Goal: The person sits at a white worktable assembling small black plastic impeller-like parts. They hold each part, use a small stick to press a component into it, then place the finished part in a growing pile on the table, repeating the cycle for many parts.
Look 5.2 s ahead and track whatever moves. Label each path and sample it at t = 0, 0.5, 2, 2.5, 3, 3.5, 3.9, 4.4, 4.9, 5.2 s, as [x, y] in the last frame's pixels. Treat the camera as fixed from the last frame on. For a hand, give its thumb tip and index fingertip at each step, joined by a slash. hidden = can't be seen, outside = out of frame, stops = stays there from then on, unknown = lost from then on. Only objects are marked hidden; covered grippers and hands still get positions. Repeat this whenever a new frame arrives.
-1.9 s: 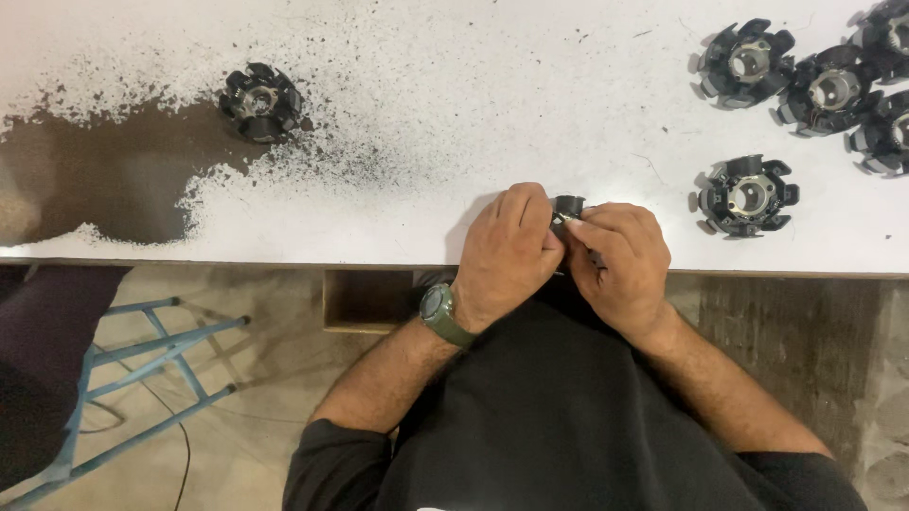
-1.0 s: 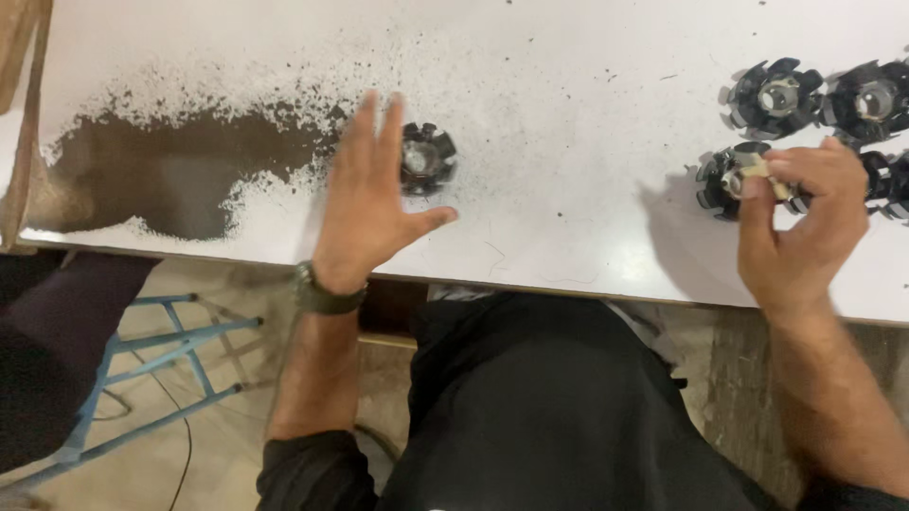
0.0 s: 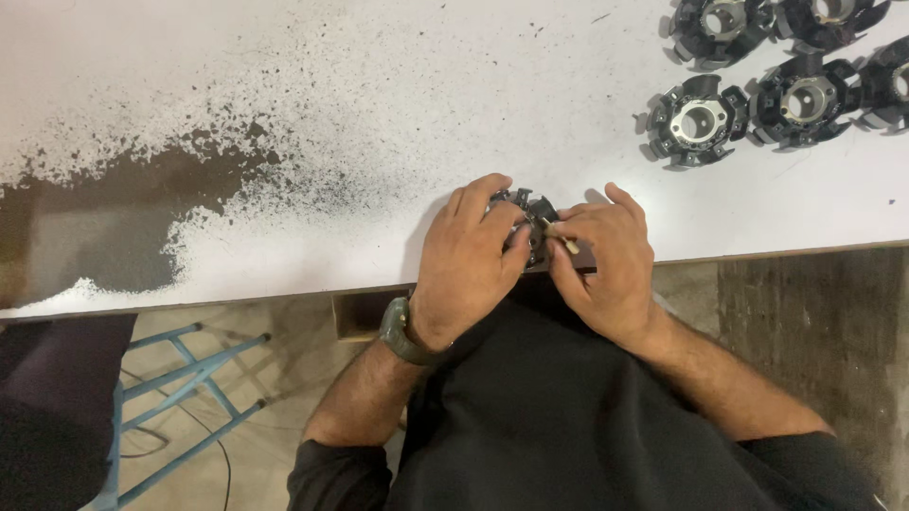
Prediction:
small blade tool with cream handle: [562, 238] [565, 238] [564, 241] [562, 243] [571, 238] [567, 241] [569, 240] [569, 221] stops
left hand: [525, 235]/[517, 215] [520, 260]/[529, 229] [527, 229]/[519, 223] [527, 231]/[522, 219] [537, 230]/[531, 221] [525, 228]/[520, 220] [503, 216]/[488, 208] [517, 221]/[505, 208] [501, 222]/[501, 211] [507, 221]/[509, 207]
right hand: [554, 241]/[561, 228] [555, 239]/[562, 225] [554, 241]/[557, 227] [552, 240]/[556, 229] [559, 235]/[562, 222] [555, 238]/[556, 226] [556, 235]/[559, 225] [555, 221]/[563, 209] stops

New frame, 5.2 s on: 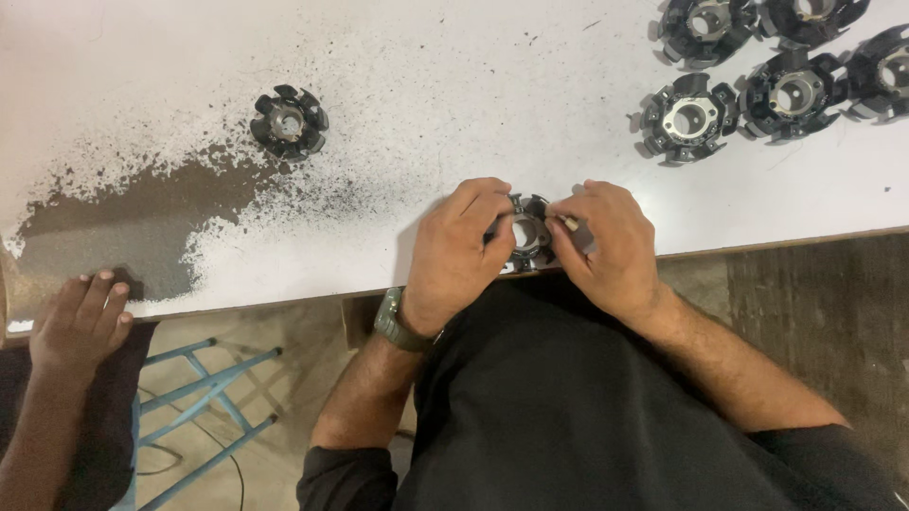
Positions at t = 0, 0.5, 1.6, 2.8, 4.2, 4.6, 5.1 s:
small blade tool with cream handle: [565, 221] [559, 238] [547, 230] [655, 171] [549, 226] stops
black stator ring with metal hub: [525, 233] [528, 238] [538, 233] [674, 128] stops
black stator ring with metal hub: [288, 122] [288, 122] [288, 122] [476, 206] [518, 217] [519, 217] [511, 222]
left hand: [509, 222]/[510, 207] [512, 223]/[512, 206] [523, 237]/[520, 217] [514, 234]/[464, 133] [523, 222]/[515, 214] [518, 219]/[511, 212] [505, 214]/[488, 204]
right hand: [552, 221]/[557, 208] [545, 240]/[553, 228] [546, 233]/[551, 227] [650, 163]/[665, 151] [542, 226]/[542, 210] stops

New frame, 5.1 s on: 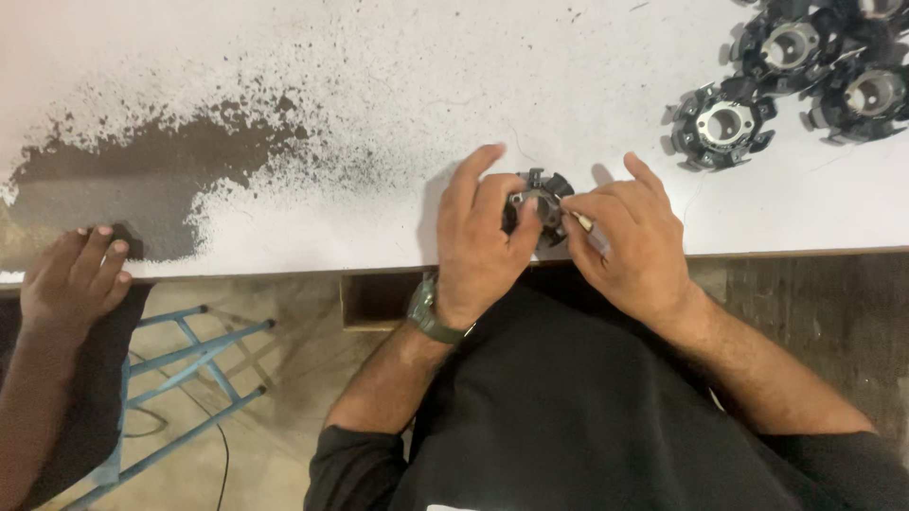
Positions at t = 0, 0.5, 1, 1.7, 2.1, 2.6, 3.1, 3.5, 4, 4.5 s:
small blade tool with cream handle: [581, 220] [588, 200] [591, 198] [573, 217] [568, 213] [616, 86] [770, 214] [779, 181] stops
black stator ring with metal hub: [785, 48] [785, 48] [785, 48] [785, 48] [785, 48] [785, 48] [785, 48] [785, 48] [777, 71] [815, 149]
black stator ring with metal hub: [723, 124] [723, 124] [723, 124] [723, 124] [723, 124] [723, 124] [723, 124] [723, 124] [791, 56] [828, 141]
black stator ring with metal hub: [538, 209] [542, 205] [541, 208] [545, 216] [551, 213] [602, 104] [666, 31] [736, 125] [814, 34] [848, 126]
black stator ring with metal hub: [866, 95] [866, 95] [866, 95] [866, 95] [866, 95] [866, 95] [866, 95] [842, 101] outside outside
black stator ring with metal hub: outside outside outside outside outside outside outside outside [892, 112] outside
left hand: [530, 201]/[514, 188] [533, 197]/[522, 178] [519, 200]/[525, 182] [524, 205]/[524, 185] [528, 220]/[531, 197] [545, 206]/[531, 138] [651, 97]/[696, 3] [723, 194]/[745, 82] [774, 115]/outside [795, 201]/[873, 101]
right hand: [571, 215]/[572, 202] [571, 202]/[576, 186] [567, 202]/[572, 190] [556, 223]/[560, 204] [561, 217]/[561, 204] [612, 100]/[602, 71] [714, 224]/[719, 208] [768, 162]/[814, 135] [837, 147]/outside outside

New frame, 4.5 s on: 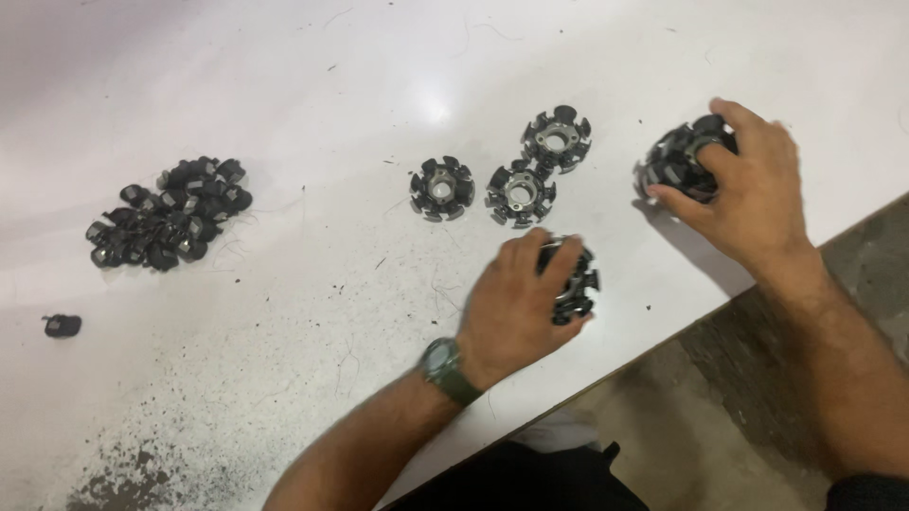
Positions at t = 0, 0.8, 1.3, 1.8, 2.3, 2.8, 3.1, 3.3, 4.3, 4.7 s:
small blade tool with cream handle: [527, 351] [527, 351] [527, 351] [539, 344] [308, 464] outside [356, 421] [376, 397] [446, 309] [428, 371]
black stator ring with metal hub: [565, 287] [663, 214] [681, 195] hidden hidden hidden hidden hidden hidden hidden
black stator ring with metal hub: [567, 281] [668, 211] [687, 191] hidden hidden hidden hidden hidden hidden hidden
black stator ring with metal hub: [564, 274] [671, 210] [689, 190] hidden hidden hidden hidden hidden hidden hidden
black stator ring with metal hub: [700, 153] [772, 119] [780, 106] hidden hidden hidden hidden hidden hidden hidden
black stator ring with metal hub: [442, 189] [530, 185] [627, 96] hidden hidden hidden hidden hidden hidden hidden
black stator ring with metal hub: [520, 192] [533, 201] [623, 104] hidden hidden hidden hidden hidden hidden hidden
black stator ring with metal hub: [557, 141] [557, 141] [619, 111] hidden hidden hidden hidden hidden hidden hidden
black stator ring with metal hub: [687, 163] [750, 136] [759, 122] hidden hidden hidden hidden hidden hidden hidden
black stator ring with metal hub: [676, 172] [741, 143] [752, 123] hidden hidden hidden hidden hidden hidden hidden
left hand: [583, 325]/[577, 241] [545, 240]/[526, 185] [660, 138]/[636, 77] [566, 341]/[545, 304] [354, 434]/[344, 435] outside [373, 340]/[361, 320] [238, 216]/[174, 186] [278, 437]/[261, 420] [358, 451]/[320, 417]
right hand: [660, 197]/[707, 174] [634, 257]/[695, 178] [656, 233]/[726, 153] unknown

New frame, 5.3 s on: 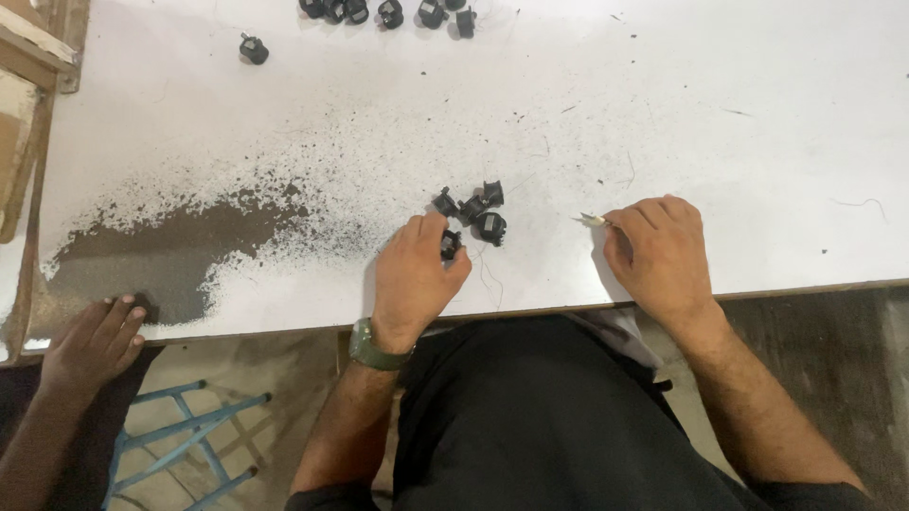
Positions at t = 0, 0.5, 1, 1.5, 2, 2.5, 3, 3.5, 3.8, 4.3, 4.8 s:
small blade tool with cream handle: [592, 220] [589, 236] [565, 260] [575, 258] [589, 289] [579, 324] [569, 321] [566, 322] [567, 324] [558, 311] [555, 301]
small black coil bobbin: [450, 246] [535, 277] [532, 277] [558, 282] [555, 281] [550, 284] [547, 282] [546, 282] [546, 283] [544, 280] [542, 276]
left hand: [465, 251]/[444, 226] [562, 294]/[538, 262] [553, 287]/[536, 255] [539, 295]/[551, 269] [536, 300]/[534, 283] [539, 296]/[543, 284] [529, 299]/[529, 291] [533, 302]/[533, 297] [531, 296]/[527, 285] [527, 299]/[527, 291] [521, 300]/[520, 288]
right hand: [604, 234]/[607, 220] [600, 248]/[606, 230] [555, 316]/[558, 279] [551, 303]/[561, 268] [577, 303]/[579, 290] [563, 314]/[567, 300] [554, 314]/[561, 300] [552, 314]/[557, 303] [554, 313]/[558, 304] [551, 310]/[552, 307] [559, 304]/[554, 299]

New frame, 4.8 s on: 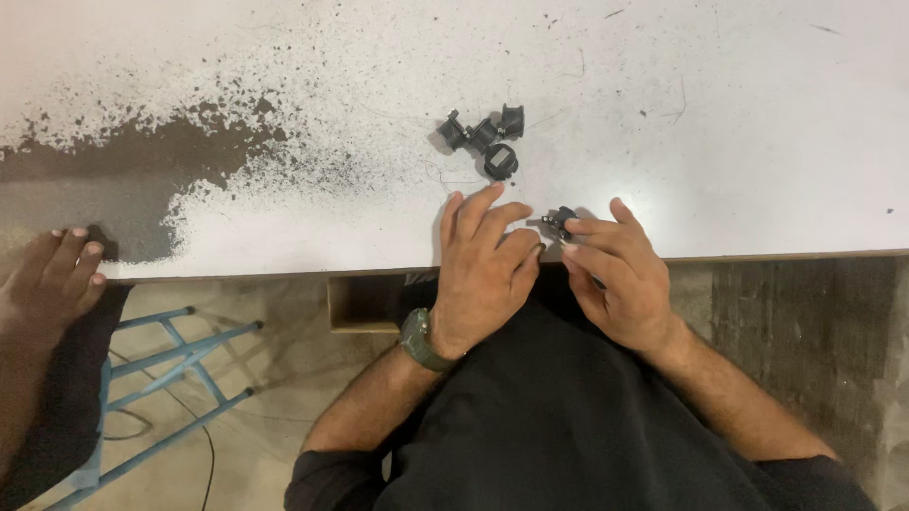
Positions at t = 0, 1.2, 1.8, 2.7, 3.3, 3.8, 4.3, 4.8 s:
small blade tool with cream handle: [571, 250] [575, 217] [584, 216] [576, 257] [652, 194] [578, 197] [599, 209] [590, 261]
small black coil bobbin: [560, 223] [562, 246] [565, 241] [570, 242] [716, 113] stops
small black coil bobbin: [500, 162] [500, 162] [500, 162] [500, 162] [500, 162] [561, 226] [579, 229] [571, 227]
left hand: [534, 249]/[534, 236] [555, 243]/[555, 231] [537, 245]/[533, 235] [550, 265]/[543, 257] [499, 206]/[470, 189] [551, 214]/[551, 194] [551, 248]/[561, 230] [551, 251]/[555, 235]
right hand: [576, 254]/[573, 250] [558, 264]/[568, 230] [565, 262]/[577, 229] [578, 265]/[583, 257] [655, 216]/[651, 206] [560, 249]/[567, 210] [573, 252]/[590, 219] [579, 261]/[588, 251]

